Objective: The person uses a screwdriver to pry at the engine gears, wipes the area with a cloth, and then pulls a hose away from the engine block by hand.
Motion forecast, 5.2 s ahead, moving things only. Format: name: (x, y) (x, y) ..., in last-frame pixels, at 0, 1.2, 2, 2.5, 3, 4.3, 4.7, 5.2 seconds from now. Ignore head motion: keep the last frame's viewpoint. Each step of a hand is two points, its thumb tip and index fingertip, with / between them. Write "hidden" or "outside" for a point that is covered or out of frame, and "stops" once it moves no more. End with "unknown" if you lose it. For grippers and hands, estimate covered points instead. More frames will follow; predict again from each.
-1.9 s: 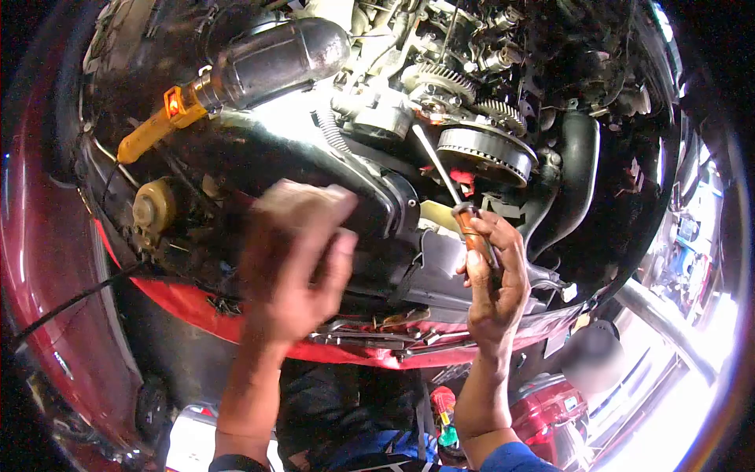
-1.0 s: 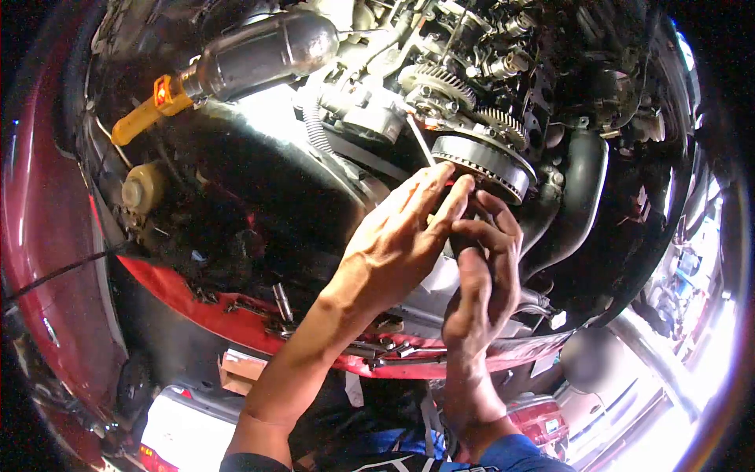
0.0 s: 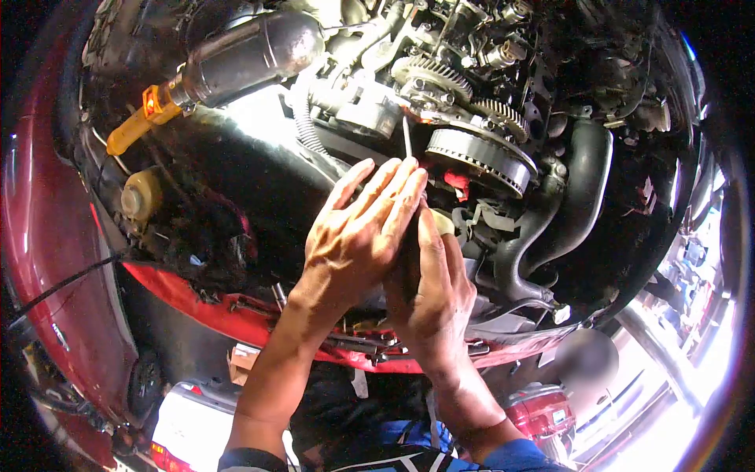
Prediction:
orange-handled flat screwdriver: (409, 153) (424, 154) (414, 142) (414, 137) (434, 145) (448, 161) (449, 171) (449, 173)
left hand: (402, 223)/(419, 174) (453, 213)/(456, 155) (441, 209)/(444, 154) (439, 208)/(443, 154) (448, 211)/(458, 159) (454, 209)/(462, 159) (454, 212)/(458, 169) (442, 216)/(461, 173)
right hand: (397, 261)/(425, 206) (460, 240)/(466, 259) (420, 244)/(447, 252) (424, 249)/(451, 253) (474, 267)/(471, 264) (477, 225)/(479, 189) (476, 219)/(477, 199) (473, 227)/(475, 211)

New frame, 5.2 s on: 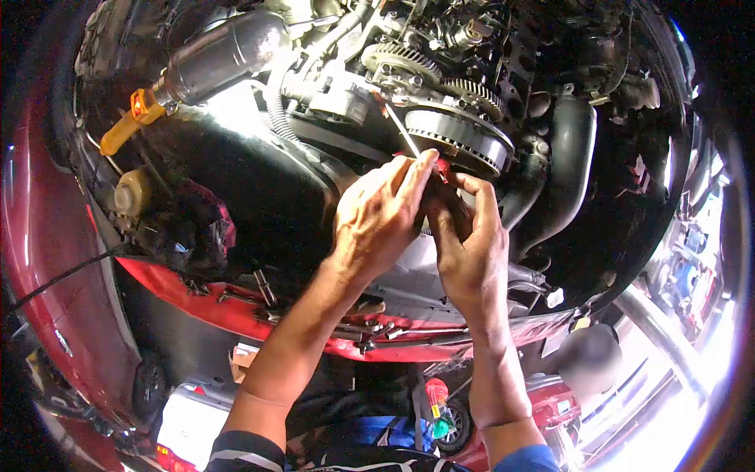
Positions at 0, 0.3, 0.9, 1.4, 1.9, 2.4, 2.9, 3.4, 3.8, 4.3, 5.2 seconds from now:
orange-handled flat screwdriver: (416, 151) (416, 160) (420, 154) (420, 159) (428, 149) (421, 144) (419, 140) (407, 105) (416, 141) (429, 144) (409, 172)
left hand: (415, 195)/(429, 150) (416, 199)/(431, 160) (421, 197)/(438, 154) (420, 194)/(431, 155) (433, 198)/(448, 147) (433, 193)/(436, 141) (431, 188)/(431, 134) (415, 175)/(390, 93) (433, 190)/(435, 134) (439, 190)/(446, 137) (433, 208)/(419, 173)
right hand: (443, 202)/(445, 188) (435, 207)/(435, 187) (444, 214)/(447, 193) (441, 199)/(443, 180) (457, 204)/(465, 179) (450, 191)/(461, 172) (448, 185)/(459, 159) (404, 124)/(428, 110) (446, 186)/(456, 161) (459, 186)/(465, 166) (414, 245)/(430, 200)

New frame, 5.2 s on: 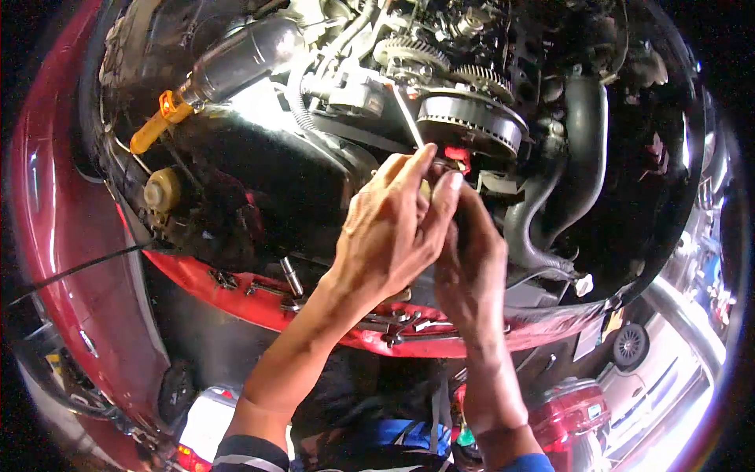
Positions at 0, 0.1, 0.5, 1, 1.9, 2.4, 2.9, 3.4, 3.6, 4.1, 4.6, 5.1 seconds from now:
orange-handled flat screwdriver: (422, 149) (411, 163) (395, 157) (374, 140) (359, 102) (349, 99) (365, 53) (381, 53) (398, 43) (376, 59) (375, 63) (399, 60)
left hand: (448, 179)/(433, 150) (428, 182)/(410, 150) (389, 171)/(387, 138) (374, 154)/(372, 128) (323, 109)/(352, 101) (161, 95)/(221, 77) (196, 40)/(268, 11) (237, 31)/(295, 16) (239, 43)/(333, 16) (253, 35)/(293, 20) (260, 47)/(287, 29) outside
right hand: (433, 219)/(446, 176) (414, 218)/(430, 171) (381, 206)/(413, 163) (348, 196)/(387, 157) (300, 186)/(361, 109) (223, 128)/(250, 94) (232, 57)/(254, 37) (250, 52)/(277, 30) (264, 50)/(291, 30) (250, 56)/(273, 42) (251, 76)/(267, 47) (261, 55)/(299, 40)

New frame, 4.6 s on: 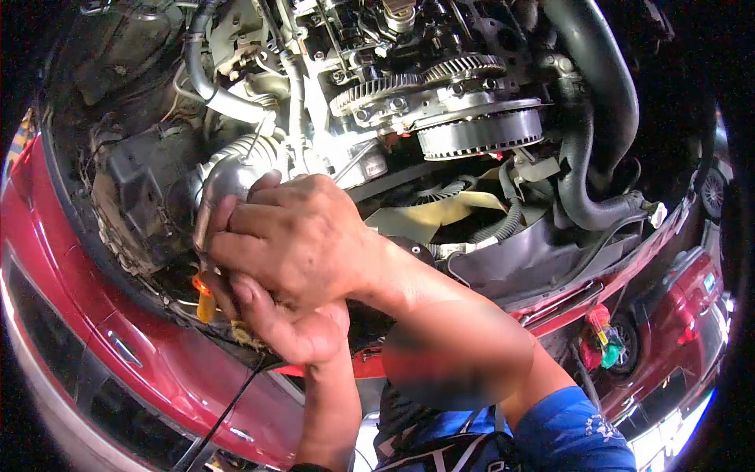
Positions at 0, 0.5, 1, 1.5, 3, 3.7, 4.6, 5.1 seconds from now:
orange-handled flat screwdriver: (337, 175) (356, 169) (416, 325) (537, 364) (429, 375) (530, 373) (504, 282) (482, 257)
small strip of red sealant: (386, 138) (386, 138) (386, 138) (395, 134) (313, 380) hidden hidden hidden
left hand: (231, 276)/(233, 227) (183, 307)/(212, 173) (400, 208)/(376, 162) (386, 155)/(374, 144) (319, 385)/(322, 382) (425, 379)/(390, 358) (294, 382)/(289, 355) (291, 346)/(280, 337)
right hand: (247, 281)/(234, 247) (239, 286)/(252, 244) (332, 465)/(350, 451) outside/(491, 449) outside/(480, 425) (638, 453)/(611, 441) (511, 317)/(513, 284) (504, 295)/(490, 233)

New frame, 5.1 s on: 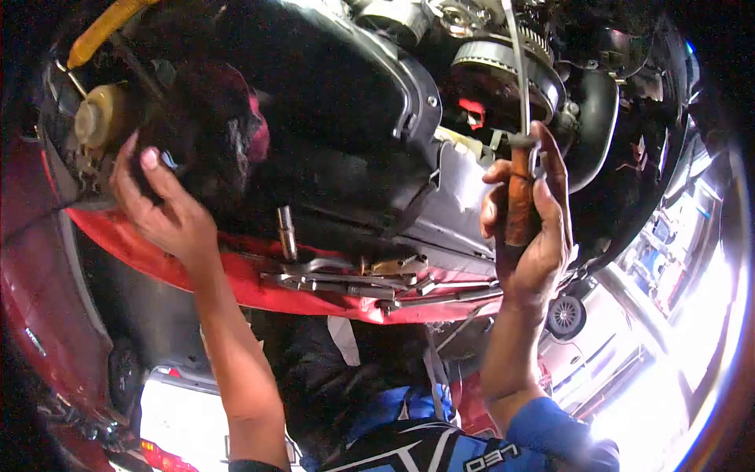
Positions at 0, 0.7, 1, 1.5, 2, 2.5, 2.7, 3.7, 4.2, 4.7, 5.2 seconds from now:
orange-handled flat screwdriver: (523, 139) (491, 129) (474, 117) (475, 111) (472, 109) (479, 102) (473, 94) (478, 93) (468, 102) (473, 105) (485, 104)
right hand: (546, 177)/(531, 129) (517, 144)/(494, 134) (495, 129)/(477, 119) (495, 121)/(475, 111) (492, 122)/(472, 104) (503, 115)/(479, 101) (511, 111)/(483, 98) (509, 116)/(477, 91) (498, 116)/(473, 95) (502, 120)/(476, 103) (514, 123)/(479, 97)

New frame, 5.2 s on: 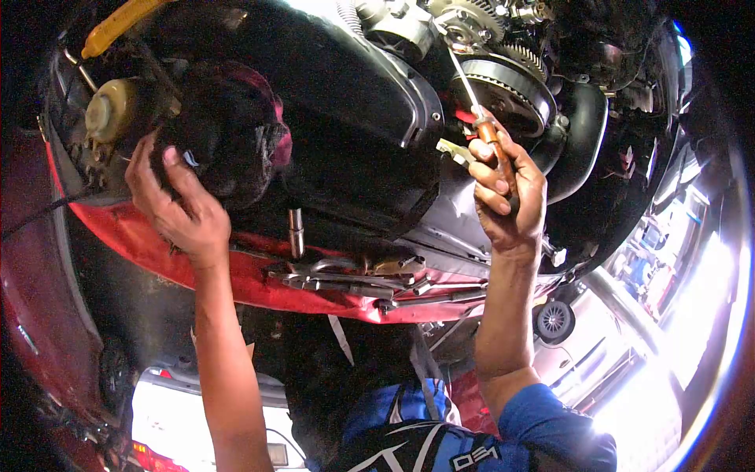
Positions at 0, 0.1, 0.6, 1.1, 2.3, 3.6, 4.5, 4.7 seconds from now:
orange-handled flat screwdriver: (483, 119) (482, 121) (489, 131) (445, 281) hidden hidden hidden hidden
left hand: (167, 150)/(152, 132) (172, 152)/(159, 131) (157, 164)/(144, 132) (384, 248)/(382, 222) (119, 169)/(83, 155) (114, 166)/(78, 160) stops
right hand: (508, 137)/(477, 113) (509, 135)/(480, 113) (515, 153)/(486, 118) (488, 296)/(430, 248) (503, 48)/(481, 34) (483, 47)/(482, 41) (492, 56)/(485, 48) (490, 55)/(489, 51)

